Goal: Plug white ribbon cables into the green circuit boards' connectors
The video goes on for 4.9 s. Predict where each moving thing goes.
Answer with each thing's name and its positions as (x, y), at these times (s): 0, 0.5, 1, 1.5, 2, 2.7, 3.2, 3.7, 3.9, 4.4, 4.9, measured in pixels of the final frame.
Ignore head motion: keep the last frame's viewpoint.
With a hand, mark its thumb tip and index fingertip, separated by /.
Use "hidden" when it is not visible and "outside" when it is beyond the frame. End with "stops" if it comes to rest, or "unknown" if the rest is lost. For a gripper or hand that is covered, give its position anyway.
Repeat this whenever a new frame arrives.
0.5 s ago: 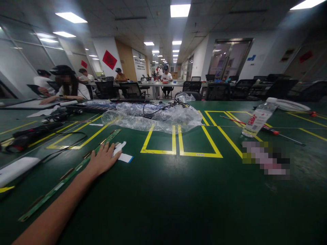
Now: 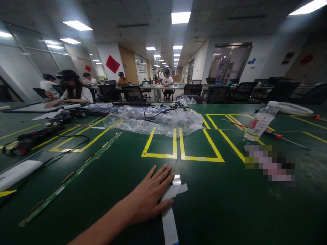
long green circuit board: (82, 169) (82, 169) (161, 171) (162, 169) (163, 169) (161, 173) (163, 175) (162, 172) stops
white ribbon cable with blue tip: (168, 210) (167, 207) (167, 204) (168, 200) (169, 204) (168, 212) (165, 210) (169, 209) stops
left hand: (173, 201)/(177, 174) (118, 152)/(109, 148) (173, 197)/(183, 178) (169, 194)/(185, 181) (170, 195)/(183, 180) (168, 195)/(180, 184) (166, 195)/(179, 184) (168, 197)/(180, 183) (168, 197)/(180, 184) (168, 194)/(180, 183) (169, 195)/(181, 183)

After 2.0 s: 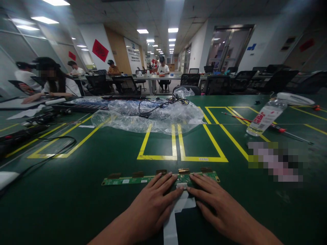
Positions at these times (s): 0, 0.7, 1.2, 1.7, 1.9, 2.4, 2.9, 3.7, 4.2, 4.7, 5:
long green circuit board: (161, 179) (160, 187) (162, 191) (160, 186) (160, 186) (161, 187) (162, 186) (157, 187) (143, 189) (100, 180) (90, 188)
white ribbon cable with blue tip: (170, 217) (169, 226) (166, 225) (170, 223) (172, 224) (169, 225) (169, 224) (165, 225) (170, 212) (126, 171) (163, 204)
left hand: (170, 205)/(185, 188) (168, 206)/(182, 193) (167, 207)/(181, 193) (169, 209)/(182, 192) (169, 210)/(182, 193) (169, 206)/(182, 191) (170, 206)/(183, 192) (170, 208)/(184, 190) (173, 199)/(178, 179) (128, 166)/(126, 153) (164, 192)/(173, 175)
right hand: (200, 204)/(185, 186) (201, 205)/(185, 190) (202, 207)/(185, 192) (200, 206)/(185, 187) (200, 206)/(185, 187) (200, 206)/(185, 188) (198, 205)/(186, 187) (194, 206)/(182, 183) (193, 204)/(181, 187) (198, 191)/(189, 179) (198, 181)/(191, 174)

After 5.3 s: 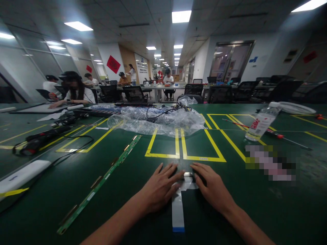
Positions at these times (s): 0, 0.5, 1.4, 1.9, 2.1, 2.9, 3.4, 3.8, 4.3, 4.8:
long green circuit board: (110, 171) (131, 165) (164, 171) (163, 171) (163, 171) (157, 174) (104, 168) (93, 167) stops
white ribbon cable with blue tip: (177, 199) (178, 204) (173, 207) (170, 206) (174, 207) (168, 208) (130, 158) (123, 155) (159, 186) (171, 204)
left hand: (175, 182)/(182, 169) (156, 168)/(153, 156) (172, 193)/(183, 183) (171, 194)/(182, 181) (172, 194)/(183, 181) (173, 196)/(186, 183) (130, 154)/(130, 147) (122, 151)/(116, 145) (161, 173)/(166, 161) (133, 153)/(126, 148)
right hand: (195, 175)/(189, 166) (190, 196)/(179, 180) (196, 186)/(186, 174) (199, 187)/(187, 179) (198, 187)/(186, 178) (194, 189)/(184, 172) (197, 183)/(188, 170) (197, 185)/(189, 172) (196, 185)/(187, 171) (194, 192)/(183, 178)

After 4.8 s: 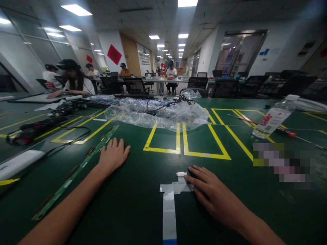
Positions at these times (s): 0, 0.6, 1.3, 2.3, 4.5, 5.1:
long green circuit board: (86, 163) (107, 157) (165, 167) (164, 168) (92, 163) (90, 163)
white ribbon cable with blue tip: (169, 203) (169, 203) (168, 207) (169, 205) (125, 151) (133, 156)
left hand: (130, 147)/(124, 141) (137, 150)/(134, 142) (171, 198)/(186, 178) (172, 194)/(183, 179) (124, 146)/(121, 140) (135, 151)/(131, 141)
right hand: (195, 192)/(183, 176) (194, 196)/(183, 179) (193, 196)/(182, 178) (195, 187)/(186, 175) (196, 188)/(188, 170) (196, 186)/(188, 170)

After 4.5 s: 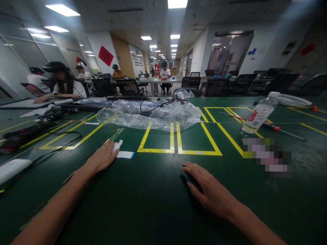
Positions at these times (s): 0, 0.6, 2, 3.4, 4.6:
long green circuit board: (84, 168) (82, 168) (154, 162) (158, 166) (104, 164)
white ribbon cable with blue tip: (120, 153) (128, 158) (159, 201) (160, 200) (133, 161)
left hand: (118, 149)/(114, 143) (129, 153)/(125, 144) (167, 192)/(176, 170) (164, 188)/(176, 174) (133, 156)/(135, 146)
right hand: (188, 185)/(181, 168) (189, 183)/(181, 168) (184, 197)/(175, 175) (186, 186)/(178, 173) (190, 182)/(181, 168)

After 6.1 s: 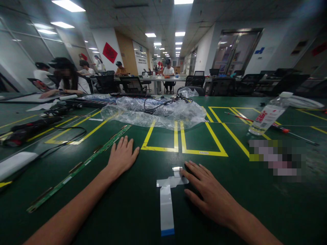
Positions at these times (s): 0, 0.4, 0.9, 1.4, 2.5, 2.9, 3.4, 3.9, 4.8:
long green circuit board: (89, 160) (91, 159) (151, 157) (162, 163) (162, 164) (162, 163) (162, 163) (155, 167) (98, 160)
white ribbon cable with blue tip: (166, 197) (167, 198) (164, 197) (164, 202) (162, 201) (161, 199) (161, 200) (162, 203) (130, 151)
left hand: (139, 148)/(132, 140) (132, 145)/(125, 138) (167, 179)/(174, 161) (167, 188)/(179, 176) (165, 186)/(176, 177) (163, 183)/(176, 175) (164, 188)/(178, 183) (169, 189)/(184, 175) (129, 146)/(125, 139)
right hand: (187, 193)/(180, 170) (186, 194)/(180, 169) (187, 198)/(180, 173) (188, 198)/(180, 175) (191, 192)/(182, 175) (190, 191)/(181, 175) (193, 186)/(182, 168) (193, 186)/(182, 169) (194, 184)/(185, 169)

